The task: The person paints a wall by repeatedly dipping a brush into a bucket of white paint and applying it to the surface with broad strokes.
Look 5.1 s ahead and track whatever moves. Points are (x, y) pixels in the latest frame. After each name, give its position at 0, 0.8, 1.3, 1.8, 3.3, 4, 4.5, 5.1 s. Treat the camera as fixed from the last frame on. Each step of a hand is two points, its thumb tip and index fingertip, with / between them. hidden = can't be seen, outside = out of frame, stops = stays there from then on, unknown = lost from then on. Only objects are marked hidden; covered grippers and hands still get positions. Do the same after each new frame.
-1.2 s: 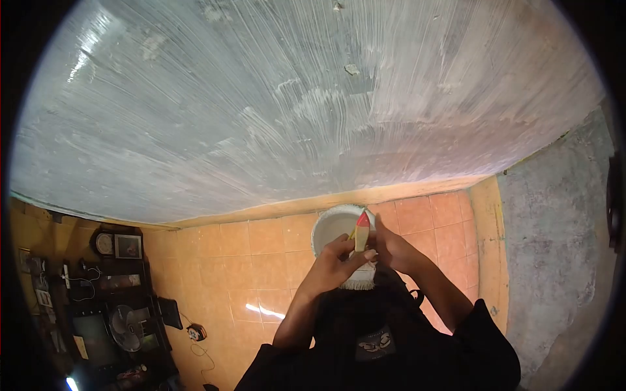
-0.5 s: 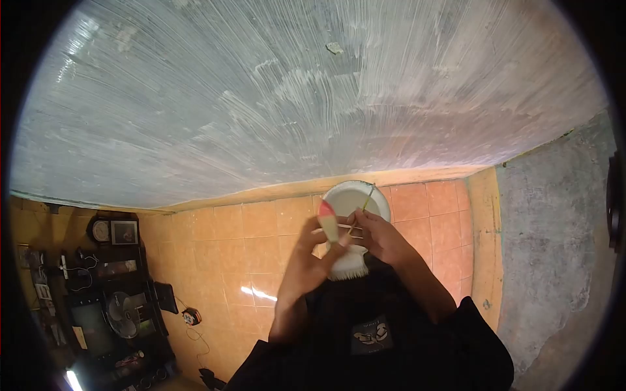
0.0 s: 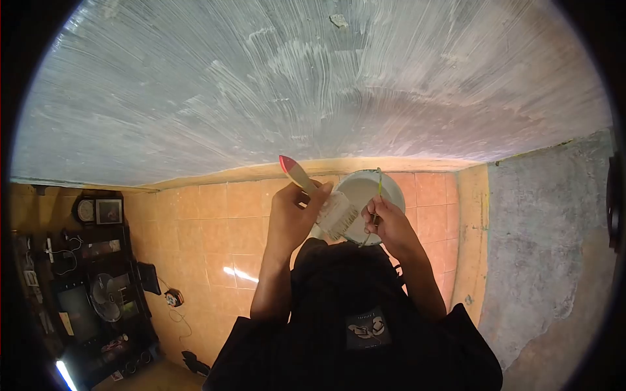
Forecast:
paintbrush with red-tipped handle: (319, 197) (346, 188) (353, 195) (355, 196) (358, 201) (342, 58) hidden (347, 137)
white paint bucket with wire handle: (369, 206) (374, 210) (375, 205) (375, 207) (392, 207) (402, 209) (397, 218) (414, 220)
left hand: (330, 186)/(325, 192) (360, 178)/(348, 186) (366, 187)/(354, 189) (364, 189)/(354, 192) (361, 207)/(363, 194) (344, 75)/(352, 50) unknown
right hand: (377, 197)/(370, 211) (421, 177)/(395, 204) (424, 173)/(396, 201) (422, 173)/(394, 202) (415, 172)/(397, 195) (424, 183)/(409, 201) (420, 191)/(406, 210) (434, 194)/(422, 211)

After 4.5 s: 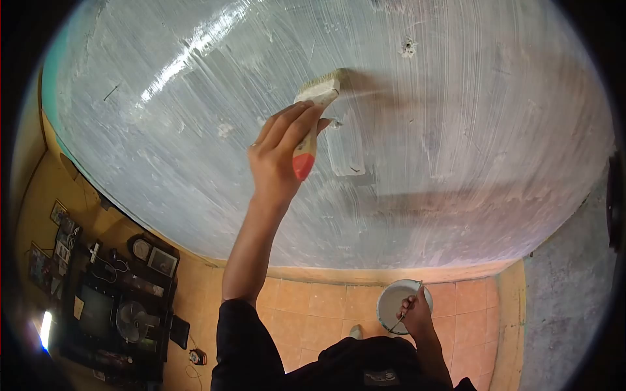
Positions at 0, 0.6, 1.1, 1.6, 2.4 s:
paintbrush with red-tipped handle: (312, 119) (368, 246) (345, 148) (373, 248) (254, 5)
white paint bucket with wire handle: (404, 307) (419, 309) (424, 312) (428, 315) (405, 308)
left hand: (321, 130)/(321, 113) (367, 252)/(372, 245) (357, 154)/(358, 144) (374, 253)/(377, 244) (264, 18)/(263, 0)
right hand: (424, 286)/(411, 301) (436, 288)/(425, 302) (443, 295)/(433, 308) (446, 295)/(436, 308) (426, 287)/(415, 302)

